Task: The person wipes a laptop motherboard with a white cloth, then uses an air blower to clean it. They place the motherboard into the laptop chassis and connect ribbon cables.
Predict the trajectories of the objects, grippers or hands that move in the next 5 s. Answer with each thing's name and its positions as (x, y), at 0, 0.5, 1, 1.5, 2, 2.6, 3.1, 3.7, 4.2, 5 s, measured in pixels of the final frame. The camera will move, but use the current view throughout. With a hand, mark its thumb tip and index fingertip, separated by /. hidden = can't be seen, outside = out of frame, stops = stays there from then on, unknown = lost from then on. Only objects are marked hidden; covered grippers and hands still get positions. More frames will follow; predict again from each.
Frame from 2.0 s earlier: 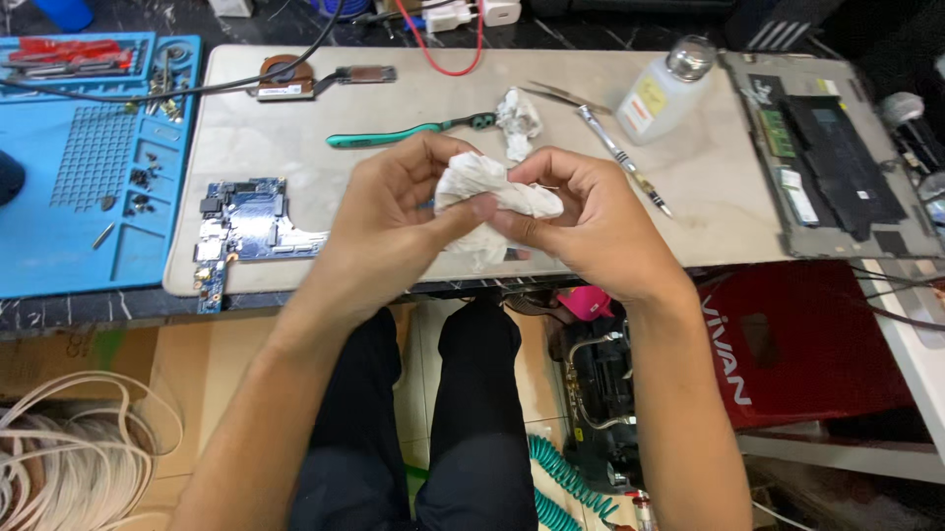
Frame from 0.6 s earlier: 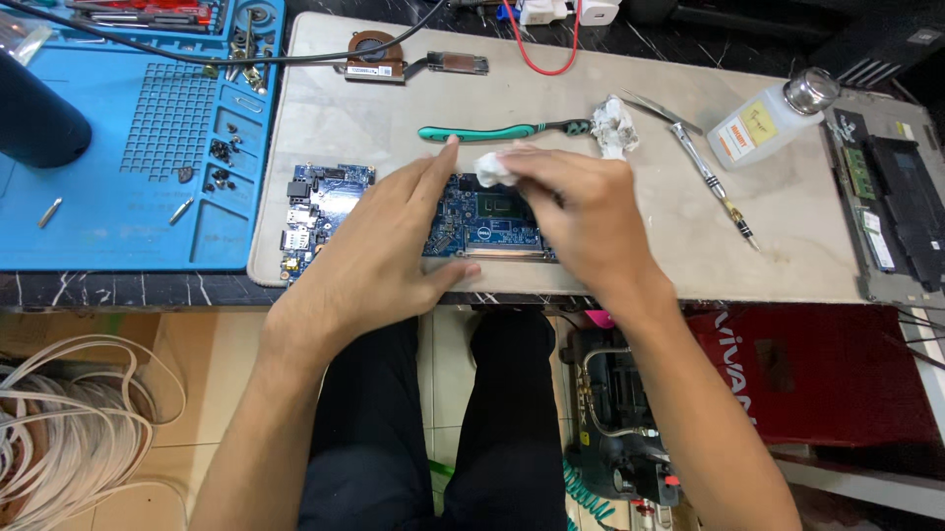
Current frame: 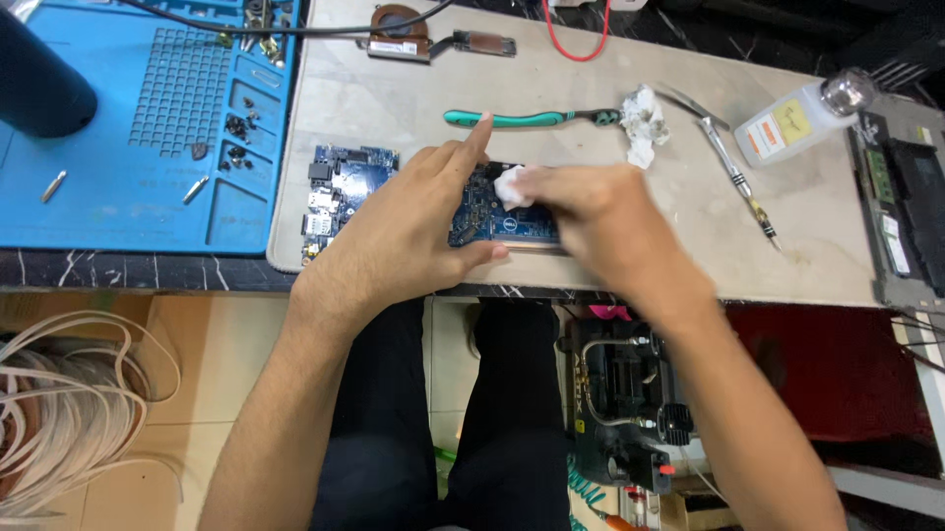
white wiping tissue: (512, 186) (501, 168) (477, 173) (475, 195) (480, 200) (515, 216) (538, 217) (576, 224) (605, 237) (633, 204)
left hand: (504, 254)/(487, 112) (494, 264)/(490, 116) (493, 258)/(481, 114) (491, 257)/(482, 115) (488, 254)/(480, 116) (498, 254)/(488, 118) (498, 251)/(486, 118) (559, 256)/(580, 146) (565, 253)/(586, 142) (566, 251)/(582, 139)
right hand: (569, 209)/(510, 185) (536, 177)/(500, 158) (522, 182)/(477, 175) (507, 205)/(468, 192) (545, 220)/(479, 196) (558, 236)/(515, 219) (560, 238)/(537, 221) (621, 238)/(579, 224) (644, 256)/(607, 238) (666, 226)/(640, 211)

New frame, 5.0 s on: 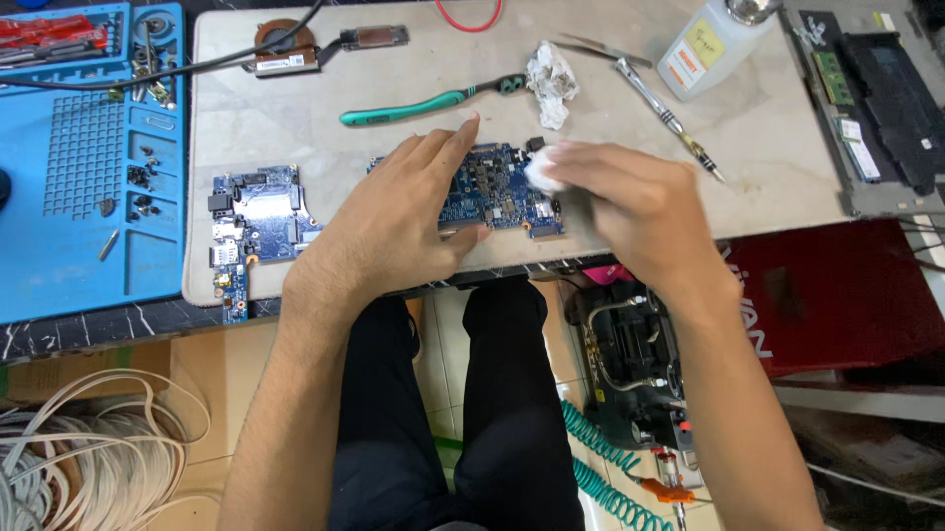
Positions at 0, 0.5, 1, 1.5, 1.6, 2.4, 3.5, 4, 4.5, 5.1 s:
white wiping tissue: (543, 170) (531, 173) (543, 197) (529, 170) (521, 152) (490, 179) (437, 169) (439, 154) (492, 174) (413, 185)
left hand: (485, 231)/(473, 115) (485, 233)/(474, 119) (486, 234)/(474, 120) (484, 234)/(473, 120) (484, 234)/(473, 121) (452, 233)/(417, 98) (449, 240)/(412, 116) (445, 241)/(411, 120) (445, 236)/(414, 114) (283, 280)/(194, 140)
right hand: (585, 185)/(548, 176) (573, 194)/(532, 182) (607, 209)/(550, 200) (578, 185)/(531, 171) (575, 169)/(525, 158) (553, 194)/(488, 184) (484, 175)/(436, 167) (503, 161)/(444, 152) (543, 187)/(492, 180) (476, 193)/(417, 189)

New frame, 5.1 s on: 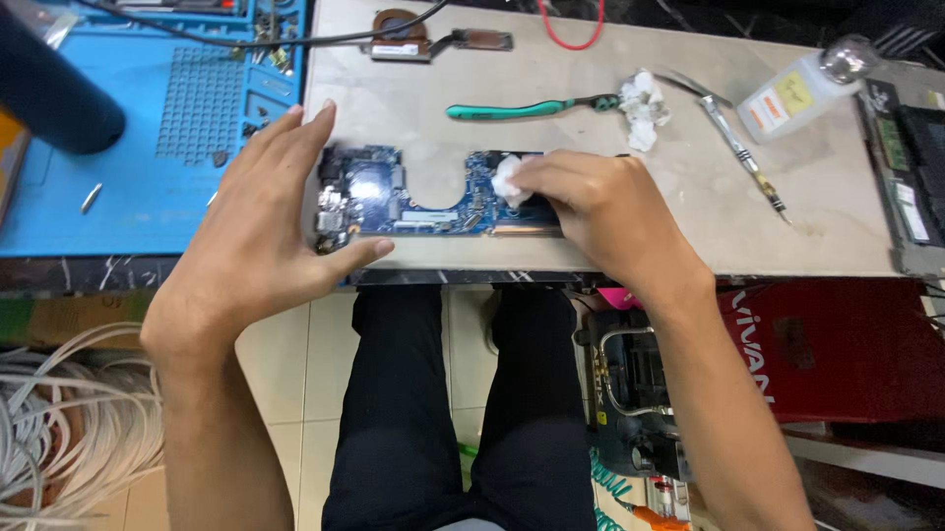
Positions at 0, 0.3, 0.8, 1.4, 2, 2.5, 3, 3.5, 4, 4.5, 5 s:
white wiping tissue: (511, 180) (410, 171) (361, 192) (336, 221) (335, 255) (343, 207) (341, 162) (368, 159) (387, 156) (447, 191) (463, 227)
left hand: (386, 250)/(331, 106) (379, 264)/(329, 118) (372, 245)/(327, 125) (376, 262)/(328, 132) (393, 321)/(326, 129) (396, 315)/(324, 128) (393, 323)/(306, 120) (396, 318)/(314, 125) (393, 314)/(317, 128) (404, 268)/(330, 124) (440, 238)/(453, 148)
right hand: (569, 196)/(517, 184) (477, 181)/(414, 174) (404, 201)/(361, 199) (358, 257)/(339, 232) (367, 276)/(335, 259) (359, 239)/(345, 216) (379, 156)/(338, 164) (429, 163)/(367, 162) (446, 169)/(386, 158) (520, 214)/(449, 198) (482, 254)/(459, 232)

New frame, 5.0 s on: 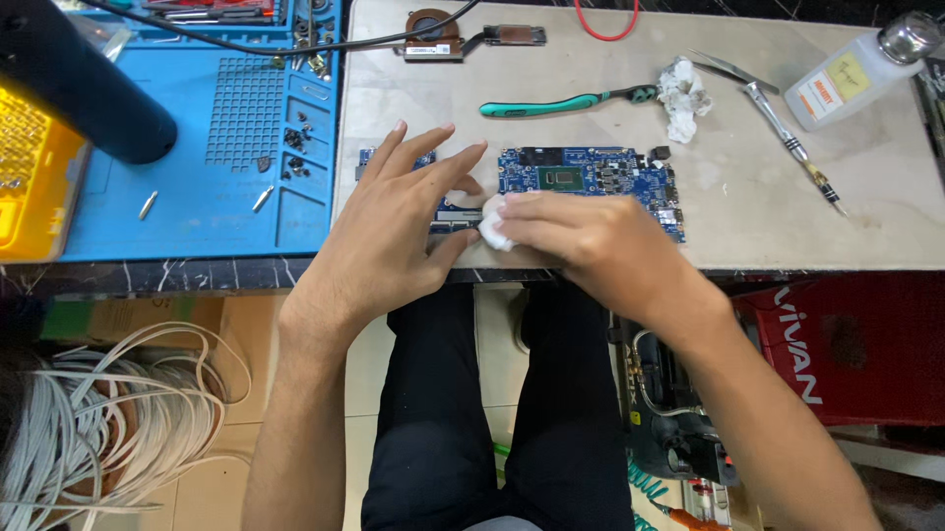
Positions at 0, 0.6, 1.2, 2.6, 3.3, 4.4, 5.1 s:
white wiping tissue: (496, 223) (518, 156) (580, 197) hidden hidden hidden hidden
orange air blow gun with coiled hose: hidden hidden outside outside outside (698, 433) (791, 467)
left hand: (474, 234)/(486, 144) (478, 236)/(496, 146) (551, 212)/(584, 149) outside/(733, 530) outside/(711, 514) (700, 447)/(699, 428) (778, 466)/(760, 446)
right hand: (515, 249)/(492, 228) (565, 172)/(521, 159) (634, 205)/(577, 213) (733, 528)/outside outside (665, 458)/(694, 464) (816, 530)/(812, 493)

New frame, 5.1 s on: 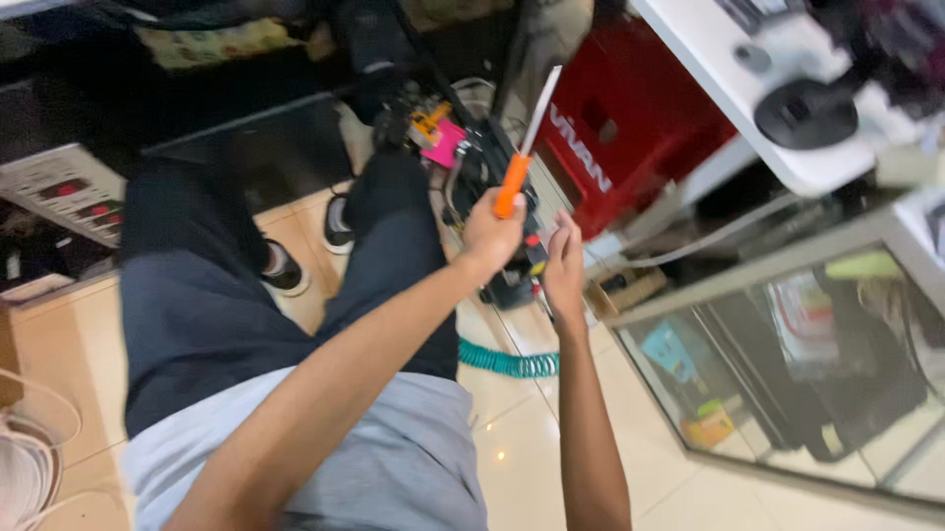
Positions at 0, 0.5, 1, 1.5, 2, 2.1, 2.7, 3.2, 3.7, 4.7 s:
orange air blow gun with coiled hose: (512, 180) outside (88, 14) (132, 33) (147, 50) (143, 40) (118, 22) (133, 36) (123, 25) (153, 31)
left hand: (521, 196)/(514, 196) outside/(237, 7) outside outside outside outside outside outside outside outside
right hand: (563, 230)/(561, 211) (269, 127)/(275, 13) (109, 52)/(152, 81) (120, 49)/(148, 89) (126, 67)/(153, 97) (123, 57)/(157, 94) (123, 57)/(154, 65) (131, 61)/(156, 94) (125, 56)/(149, 85) (157, 65)/(177, 89)

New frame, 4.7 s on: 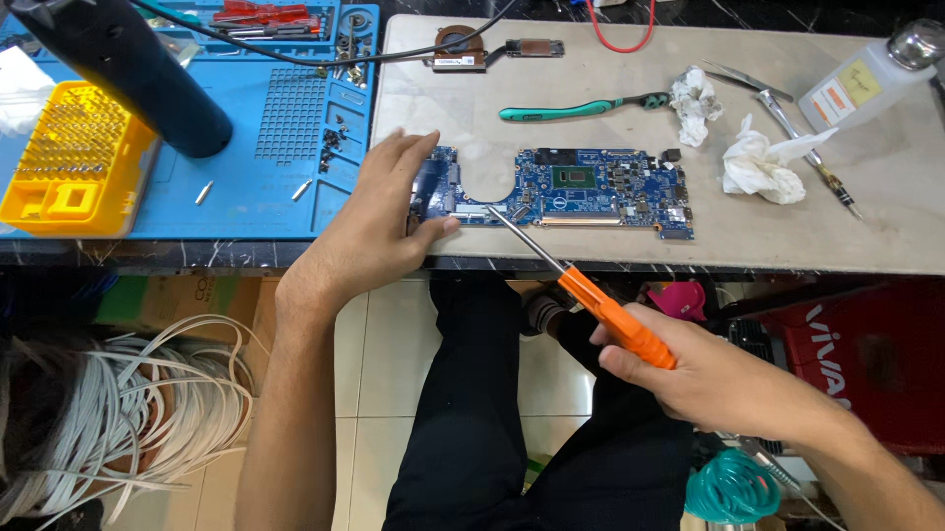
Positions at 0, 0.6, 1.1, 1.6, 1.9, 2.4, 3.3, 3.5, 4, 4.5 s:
blue laptop motherboard: (537, 189) (537, 189) (537, 189) (533, 184) (521, 183) (517, 185) (541, 142) (532, 148) (529, 150) (532, 176)
orange air blow gun with coiled hose: (601, 305) (667, 305) (675, 320) (682, 321) (694, 325) (699, 331) (707, 295) (733, 273) (764, 254) (750, 273)
left hand: (458, 226)/(439, 135) (551, 239)/(550, 132) (561, 233)/(562, 135) (557, 242)/(560, 116) (539, 244)/(557, 130) (545, 152)/(542, 143) (535, 57)/(565, 59) (542, 75)/(572, 61) (541, 75)/(548, 58) (549, 101)/(540, 83)
right hand: (602, 354)/(593, 357) (671, 344)/(660, 367) (681, 364)/(660, 374) (691, 370)/(663, 368) (703, 371)/(666, 368) (714, 380)/(666, 364) (707, 348)/(683, 342) (723, 321)/(730, 357) (753, 306)/(736, 346) (745, 318)/(710, 335)

